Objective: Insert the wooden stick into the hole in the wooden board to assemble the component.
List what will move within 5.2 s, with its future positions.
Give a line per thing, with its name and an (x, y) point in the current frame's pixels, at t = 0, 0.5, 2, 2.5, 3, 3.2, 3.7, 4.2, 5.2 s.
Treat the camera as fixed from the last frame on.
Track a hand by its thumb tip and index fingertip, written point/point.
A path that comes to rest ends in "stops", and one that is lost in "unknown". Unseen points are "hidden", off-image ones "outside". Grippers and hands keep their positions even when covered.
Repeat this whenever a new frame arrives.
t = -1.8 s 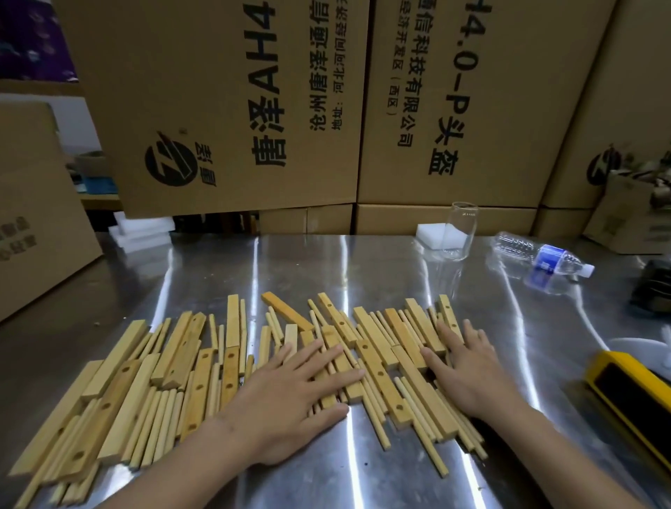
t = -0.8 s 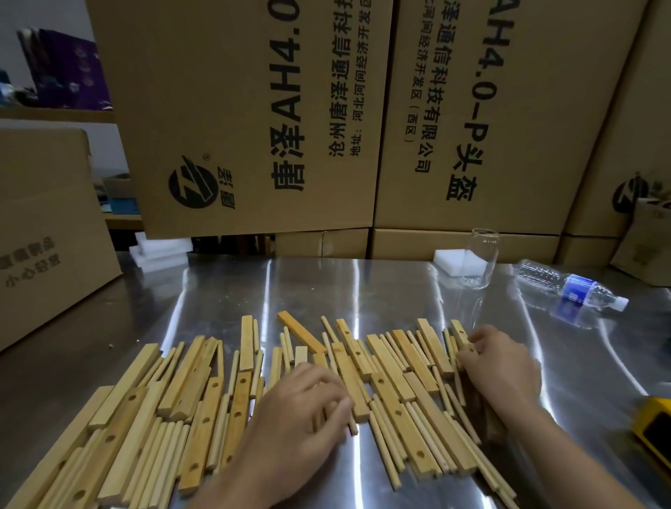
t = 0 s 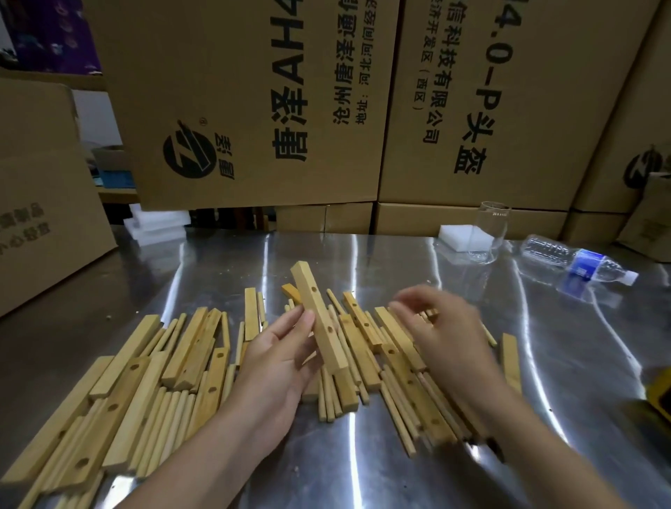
wooden bar with drilled holes: (320, 317) (321, 311) (317, 313) (328, 316) (324, 311) (324, 311) (329, 313) stops
round wooden dowel: (486, 333) (481, 322) (359, 318) (355, 332) (358, 326) (353, 327) (355, 327) (350, 327) (342, 326)
left hand: (311, 316)/(320, 306) (313, 312)/(334, 303) (318, 308)/(335, 302) (335, 322)/(347, 282) (330, 313)/(343, 296) (329, 312)/(345, 280) (329, 317)/(341, 303) (334, 317)/(348, 271) (333, 312)/(349, 266)
right hand: (393, 307)/(390, 302) (486, 321)/(490, 328) (371, 320)/(361, 322) (363, 314)/(359, 358) (360, 327)/(364, 347) (355, 323)/(354, 357) (359, 329)/(378, 354) (355, 315)/(361, 360) (346, 319)/(382, 368)

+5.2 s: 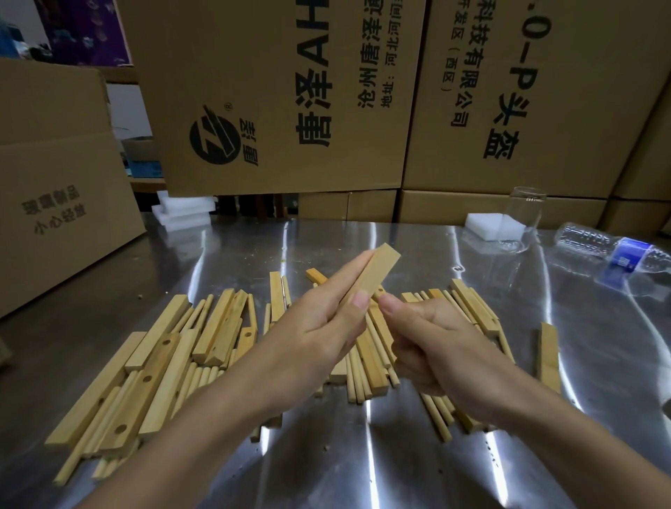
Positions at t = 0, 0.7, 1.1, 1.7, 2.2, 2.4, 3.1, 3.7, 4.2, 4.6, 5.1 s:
wooden bar with drilled holes: (362, 288) (358, 289) (361, 290) (354, 296) (350, 296) (329, 288) (303, 300) (330, 285) (344, 290) (347, 295) (362, 310)
round wooden dowel: (381, 297) (380, 300) (380, 301) (372, 304) (376, 298) (378, 295) (353, 272) (341, 229) (356, 231) (377, 245) (409, 292)
round wooden dowel: hidden hidden hidden hidden hidden hidden (496, 311) (454, 251) (424, 292) (424, 304) (459, 303)
left hand: (367, 287)/(384, 241) (364, 288)/(381, 237) (367, 289)/(385, 241) (364, 294)/(381, 249) (359, 296)/(372, 253) (336, 280)/(353, 278) (310, 274)/(323, 281) (317, 267)/(335, 258) (331, 273)/(348, 260) (340, 279)/(358, 269) (372, 292)/(384, 276)
right hand: (381, 294)/(419, 346) (382, 299)/(397, 340) (386, 295)/(389, 342) (378, 299)/(394, 338) (367, 295)/(377, 342) (471, 255)/(452, 285) (505, 306)/(508, 317) (469, 273)/(466, 256) (397, 306)/(401, 297) (397, 311)/(403, 309) (410, 270)/(433, 327)

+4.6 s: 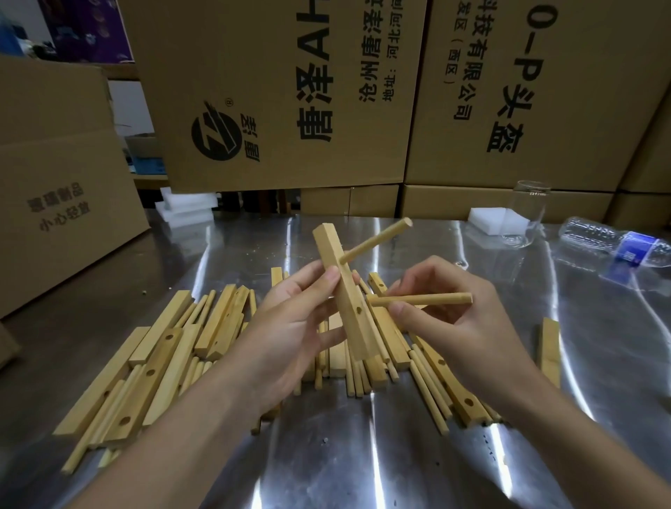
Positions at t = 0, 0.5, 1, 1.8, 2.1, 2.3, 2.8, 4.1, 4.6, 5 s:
wooden bar with drilled holes: (345, 291) (359, 305) (363, 295) (368, 302) (363, 295) (360, 301) (328, 295) (352, 293) (210, 197) (317, 290)
round wooden dowel: (375, 240) (406, 287) (427, 304) (398, 326) (390, 325) (385, 324) (373, 321) (367, 300) (381, 298) (392, 297)
round wooden dowel: (421, 299) (455, 298) (445, 320) (428, 299) (424, 305) (410, 317) (408, 335) hidden hidden hidden
left hand: (338, 275)/(356, 265) (369, 287)/(381, 272) (367, 280)/(385, 311) (380, 298)/(386, 311) (372, 291)/(382, 307) (372, 293)/(381, 300) (338, 279)/(348, 287) (362, 281)/(372, 282) (204, 181)/(222, 177) (313, 252)/(343, 262)
right hand: (395, 306)/(400, 304) (407, 265)/(430, 322) (403, 272)/(412, 337) (385, 297)/(382, 342) (379, 301)/(389, 345) (377, 303)/(370, 346) (398, 339)/(399, 327) (366, 292)/(377, 340) (386, 294)/(408, 354) (393, 303)/(394, 327)

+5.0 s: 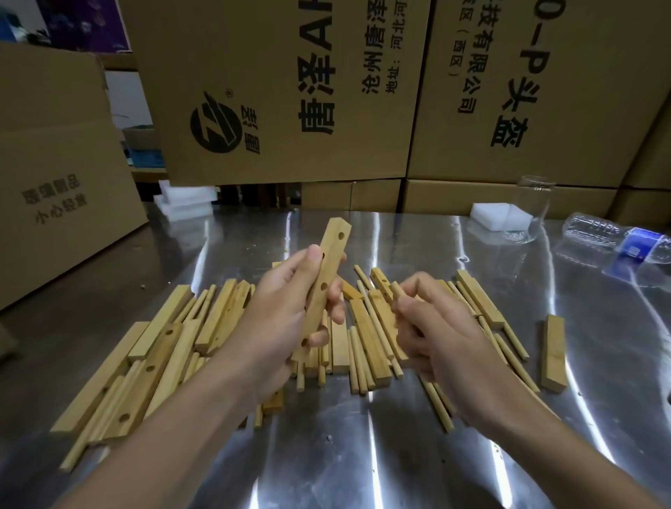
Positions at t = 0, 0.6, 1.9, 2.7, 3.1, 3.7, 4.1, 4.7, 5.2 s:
wooden bar with drilled holes: (322, 285) (356, 320) (356, 307) (353, 303) (355, 307) (336, 282) (326, 313) (331, 313) (338, 312)
round wooden dowel: (399, 293) (413, 291) (390, 289) (388, 288) (386, 289) (395, 267) (363, 244) (355, 236) (398, 262)
round wooden dowel: hidden (405, 325) (405, 325) (405, 325) (405, 325) (405, 325) (418, 320) (368, 301) (379, 318)
left hand: (317, 246)/(348, 257) (361, 276)/(394, 274) (365, 292)/(384, 259) (362, 286)/(374, 251) (363, 291)/(379, 257) (338, 267)/(354, 239) (327, 273)/(357, 280) (330, 270)/(366, 282) (335, 269)/(368, 281)
right hand: (400, 299)/(401, 324) (404, 289)/(394, 302) (398, 287)/(412, 329) (397, 296)/(398, 319) (389, 284)/(403, 326) (469, 223)/(423, 260) (409, 318)/(409, 314) (380, 298)/(372, 312) (364, 322)/(365, 321)

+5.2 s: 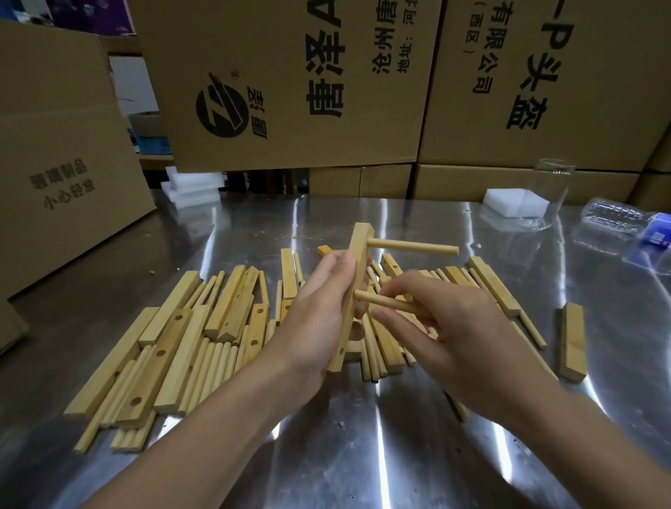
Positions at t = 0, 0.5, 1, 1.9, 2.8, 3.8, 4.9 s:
wooden bar with drilled holes: (350, 297) (355, 302) (359, 292) (360, 275) (342, 256) (353, 257) (379, 330)
round wooden dowel: (413, 246) (422, 255) (425, 271) (429, 256) (319, 189) (290, 231) (333, 293)
round wooden dowel: (393, 303) (386, 307) (375, 312) (387, 299) (372, 208) (343, 209) (381, 299)
round wooden dowel: (532, 329) (532, 329) (532, 329) (532, 329) hidden (544, 248) (430, 264)
left hand: (347, 253)/(381, 266) (354, 256)/(392, 259) (361, 261)/(394, 266) (365, 255)/(394, 250) (317, 241)/(325, 231) (343, 269)/(336, 250) (373, 327)/(376, 310)
right hand: (378, 307)/(378, 306) (384, 309)/(378, 319) (375, 310)/(361, 340) (378, 296)/(382, 330) (526, 288)/(503, 286) (561, 257)/(556, 262) (422, 281)/(414, 275)

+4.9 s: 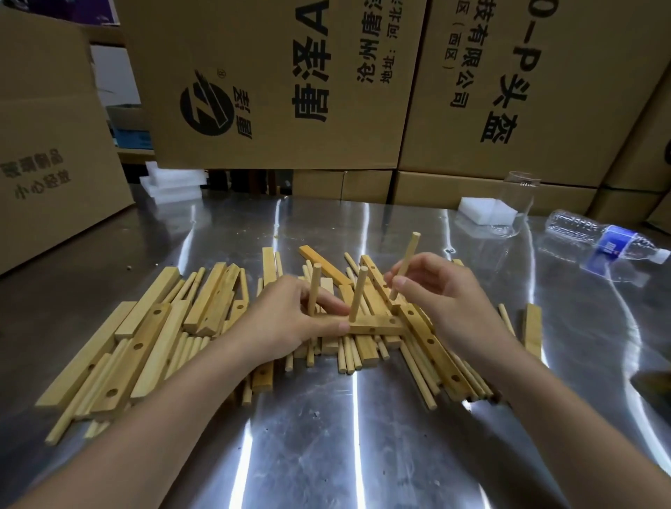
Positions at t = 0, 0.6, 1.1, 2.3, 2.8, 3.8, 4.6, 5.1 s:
wooden bar with drilled holes: (356, 325) (359, 323) (357, 323) (356, 323) (308, 264) (331, 294) (295, 278) (302, 285)
round wooden dowel: (313, 290) (314, 288) (313, 287) (314, 288) (322, 197) (393, 259) (349, 230) (358, 239)
round wooden dowel: (358, 294) (358, 292) (357, 291) (357, 290) (347, 237) (377, 311) (345, 280) (350, 290)
round wooden dowel: (405, 264) (402, 288) (401, 286) hidden (369, 283) hidden (332, 336) (324, 341)
left hand: (351, 323)/(353, 307) (351, 324)/(353, 308) (349, 324)/(351, 312) (352, 322)/(350, 309) (308, 236)/(309, 237) (343, 244)/(366, 275) (300, 225)/(322, 254) (307, 231)/(330, 263)
right hand: (397, 279)/(390, 274) (398, 304)/(391, 295) (394, 302)/(393, 298) (385, 254)/(397, 279) (400, 252)/(372, 273) (328, 348)/(332, 391) (350, 328)/(364, 374) (322, 339)/(332, 363)

